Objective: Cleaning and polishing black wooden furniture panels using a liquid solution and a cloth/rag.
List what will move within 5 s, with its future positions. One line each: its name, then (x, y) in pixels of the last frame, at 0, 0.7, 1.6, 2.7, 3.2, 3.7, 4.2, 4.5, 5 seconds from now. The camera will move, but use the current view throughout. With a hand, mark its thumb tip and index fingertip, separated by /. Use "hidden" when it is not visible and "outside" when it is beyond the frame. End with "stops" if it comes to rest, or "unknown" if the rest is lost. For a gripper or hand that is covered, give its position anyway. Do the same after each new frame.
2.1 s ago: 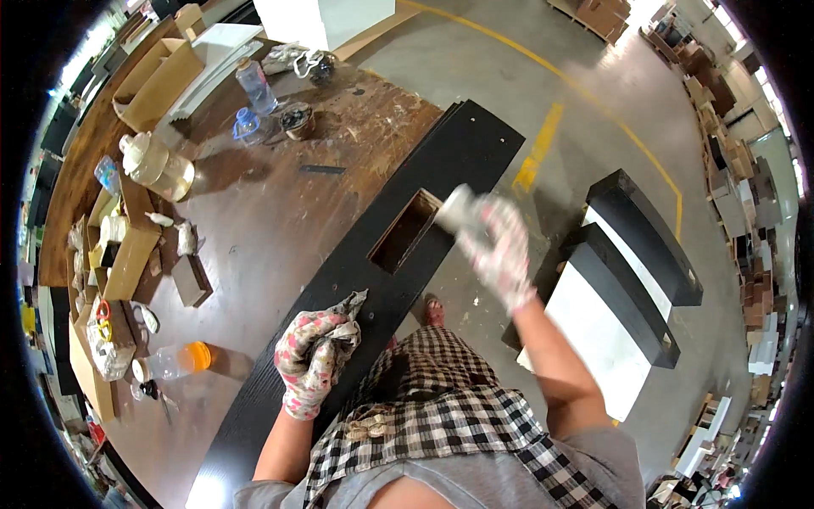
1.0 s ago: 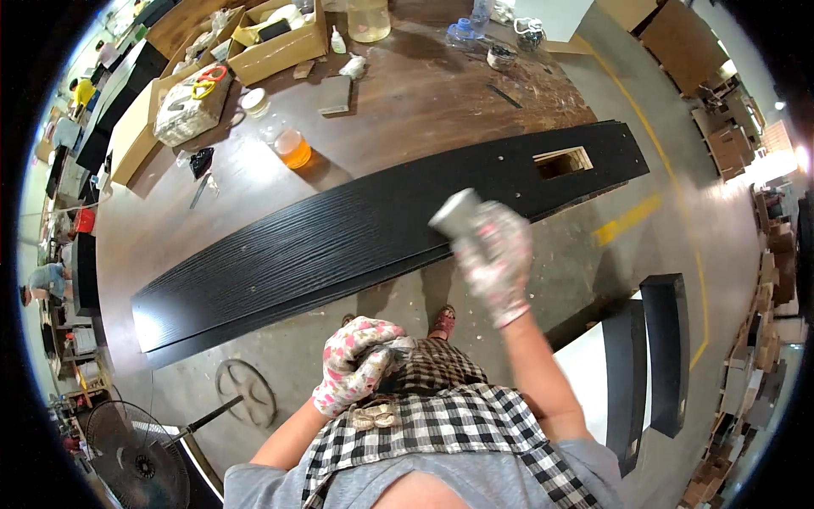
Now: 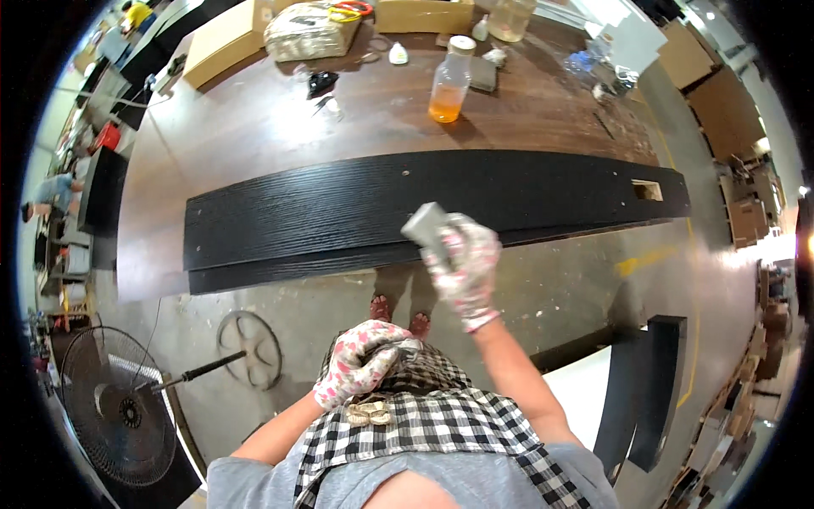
grey sanding block: (427, 227) (277, 253) (291, 248) (347, 218) (454, 217) (551, 213) (619, 219) (575, 219) (677, 211)
stained grey rag: (399, 352) (293, 342) (251, 335) (263, 189) (248, 212) (284, 194) (404, 191) (502, 195) (632, 212)
left hand: (393, 352)/(403, 336) (289, 344)/(299, 330) (245, 328)/(254, 319) (259, 185)/(267, 171) (290, 189)/(292, 177) (283, 171)/(288, 160) (433, 204)/(444, 184) (511, 203)/(521, 185) (636, 214)/(633, 203)
right hand: (433, 250)/(448, 227) (286, 277)/(283, 254) (295, 275)/(294, 252) (347, 246)/(365, 226) (446, 243)/(468, 227) (542, 234)/(560, 221) (604, 229)/(619, 222) (568, 238)/(587, 223) (674, 220)/(681, 218)

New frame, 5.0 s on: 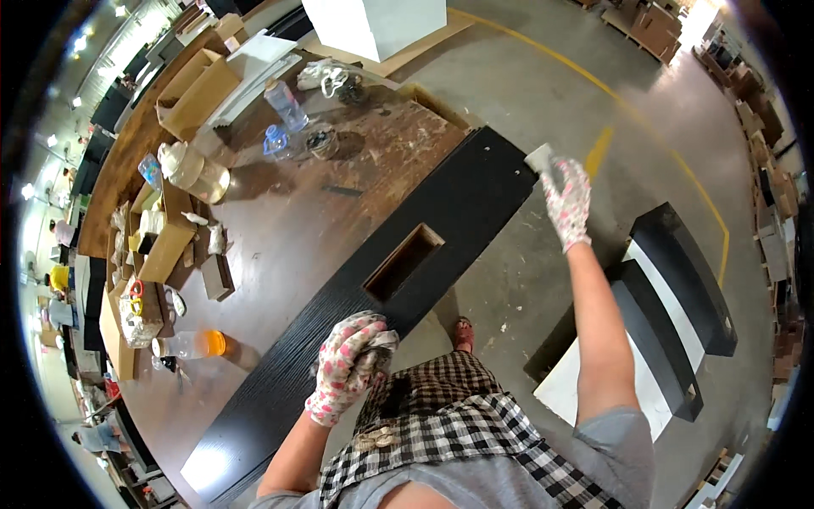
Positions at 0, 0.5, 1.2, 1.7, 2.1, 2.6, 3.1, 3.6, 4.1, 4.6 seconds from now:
grey sanding block: (541, 160) (573, 247) (566, 240) (381, 223) (271, 308) (310, 269) (287, 284) (327, 133) (313, 138) (313, 138)
stained grey rag: (373, 351) (467, 211) (497, 191) (349, 375) (269, 459) outside (192, 488) (212, 453) (231, 426) (265, 446)
long black wooden panel with rectangular cutout: (282, 370) (282, 370) (282, 370) (282, 370) (282, 370) (282, 370) (282, 370) (282, 370) (282, 370) (308, 408)
left hand: (377, 351)/(378, 325) (471, 244)/(487, 210) (517, 221)/(535, 195) (381, 387)/(384, 363) (288, 467)/(275, 453) outside/(199, 503) (195, 493)/(190, 491) (218, 458)/(205, 446) (237, 416)/(233, 400) (305, 460)/(282, 437)
right hand: (543, 179)/(555, 164) (570, 261)/(578, 251) (567, 254)/(572, 246) (408, 241)/(404, 215) (293, 308)/(290, 292) (324, 271)/(325, 255) (299, 284)/(299, 267) (330, 135)/(343, 122) (266, 341)/(244, 332) (294, 397)/(274, 384)

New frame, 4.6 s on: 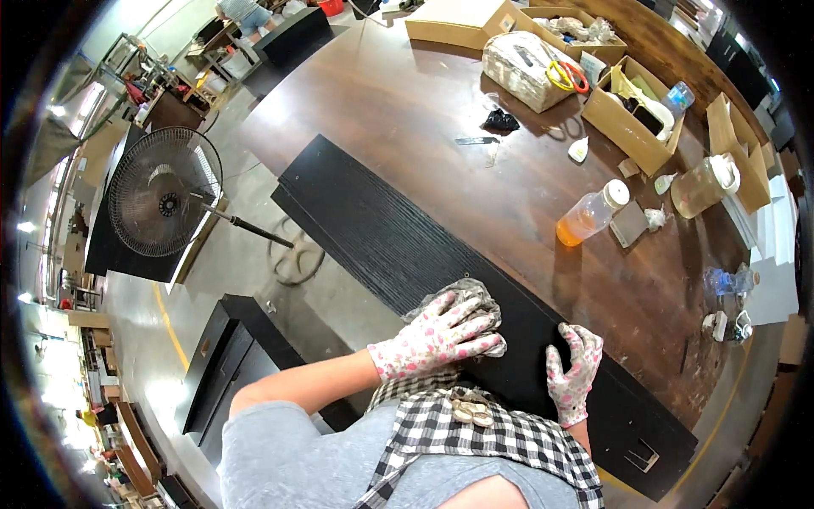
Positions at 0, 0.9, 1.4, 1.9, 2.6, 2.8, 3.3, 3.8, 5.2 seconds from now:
stained grey rag: (462, 303) (473, 301) (498, 321) (344, 210) (319, 178) (428, 254) (538, 357) (630, 420) (646, 502)
long black wooden panel with rectangular cutout: (490, 324) (483, 310) (478, 314) (483, 322) (482, 302) (488, 303) (490, 319) (518, 338) (509, 335)
left hand: (462, 361)/(497, 340) (481, 336)/(520, 329) (522, 369)/(561, 350) (358, 219)/(368, 201) (329, 188)/(339, 171) (466, 301)/(484, 280) (553, 381)/(571, 365) (630, 447)/(661, 433) (651, 503)/(653, 495)
right hand: (548, 352)/(562, 329) (541, 410)/(561, 364) (582, 408)/(592, 387) (582, 409)/(600, 392) (582, 396)/(597, 385) (579, 396)/(595, 385) (638, 450)/(659, 442) (642, 446)/(661, 432) (670, 447)/(678, 435)

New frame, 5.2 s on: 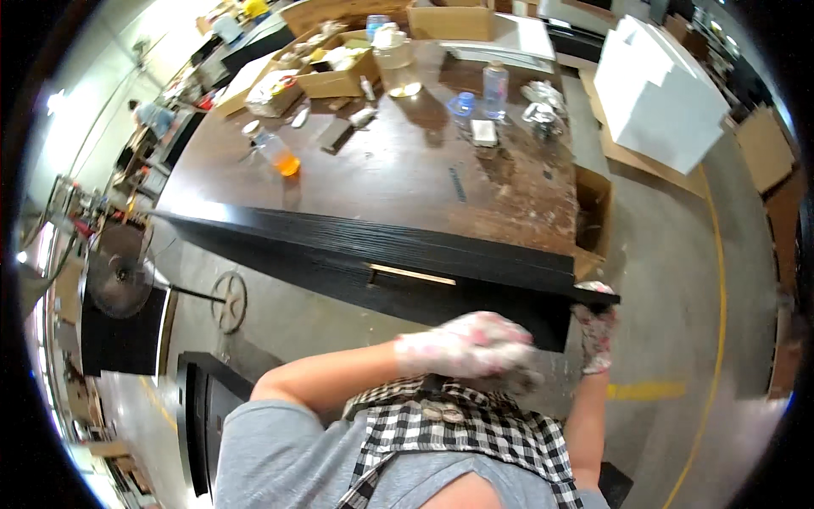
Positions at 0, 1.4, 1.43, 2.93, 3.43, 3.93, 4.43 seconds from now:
stained grey rag: (502, 369) (314, 276) (314, 271) (425, 250) (599, 287) (325, 236) (299, 224)
long black wooden panel with rectangular cutout: (286, 248) (276, 230) (277, 226) (303, 235) (289, 247) (283, 241) (243, 236)
left hand: (507, 366)/(525, 360) (287, 241)/(303, 238) (291, 245)/(305, 240) (475, 295)/(492, 265) (625, 340)/(644, 310) (361, 257)/(367, 234) (327, 247)/(330, 218)
right hand: (576, 305)/(583, 286) (606, 280)/(632, 240) (600, 278)/(628, 240) (574, 327)/(606, 305) (578, 308)/(586, 300) (586, 320)/(593, 308) (380, 288)/(402, 231)

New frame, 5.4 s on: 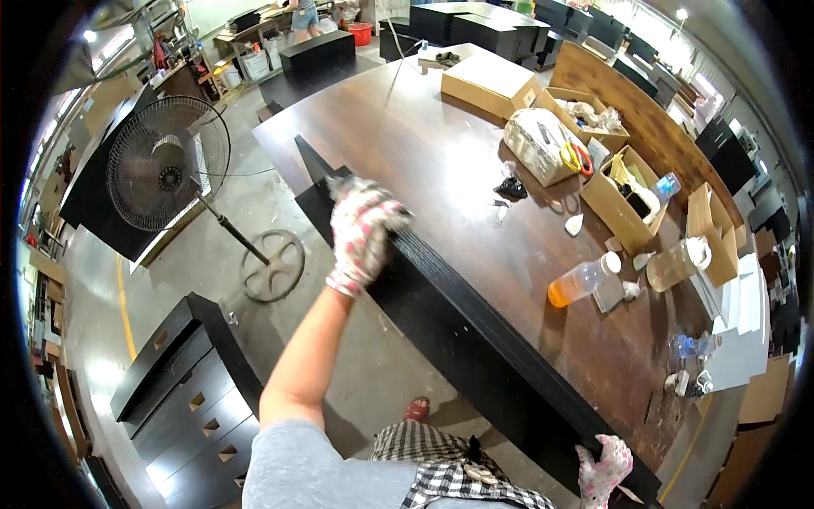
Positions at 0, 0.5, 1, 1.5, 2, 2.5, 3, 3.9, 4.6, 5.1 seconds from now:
stained grey rag: (369, 201) (290, 196) (498, 435) (430, 470) (260, 484) (228, 461) (212, 384) (198, 359) (202, 372) (202, 370)
long black wooden panel with rectangular cutout: (477, 331) (467, 335) (506, 332) (392, 397) (242, 439) (204, 427) (192, 368) (179, 369) (175, 384) (170, 383)
left hand: (389, 219)/(398, 211) (273, 174)/(294, 172) (502, 418)/(509, 396) (401, 445)/(413, 439) (218, 457)/(231, 444) (198, 453)/(206, 445) (199, 377)/(201, 377) (183, 357)/(190, 366) (186, 367)/(190, 378) (188, 365)/(194, 367)
right hand: (576, 450)/(598, 440) (586, 444)/(607, 435) (619, 403)/(626, 399) (642, 413)/(647, 396) (523, 304)/(528, 291) (352, 199)/(368, 208) (310, 225)/(320, 225) (220, 288)/(233, 283) (223, 307)/(233, 301) (221, 309)/(228, 301)

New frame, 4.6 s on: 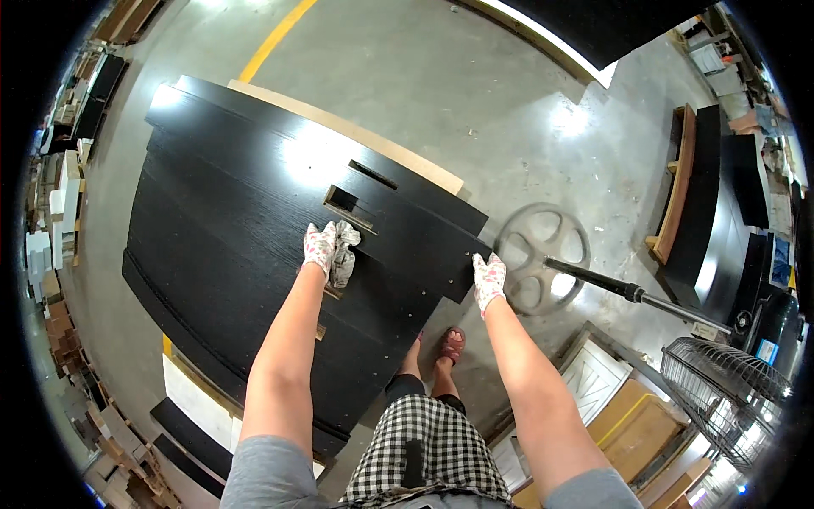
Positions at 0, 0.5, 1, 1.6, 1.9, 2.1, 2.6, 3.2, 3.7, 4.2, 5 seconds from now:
stained grey rag: (342, 252) (344, 250) (376, 319) (457, 412) outside outside (653, 495) outside outside outside outside
long black wooden panel with rectangular cutout: (280, 165) (274, 156) (261, 165) (261, 165) (261, 165) hidden hidden hidden hidden hidden hidden
left hand: (328, 221)/(313, 222) (334, 219)/(337, 222) (377, 321)/(372, 317) (468, 391)/(470, 397) outside outside (648, 495)/(656, 494) outside outside outside outside
right hand: (472, 253)/(485, 252) (468, 251)/(482, 245) (488, 404)/(486, 389) (459, 464)/(457, 449) outside outside outside outside outside outside outside

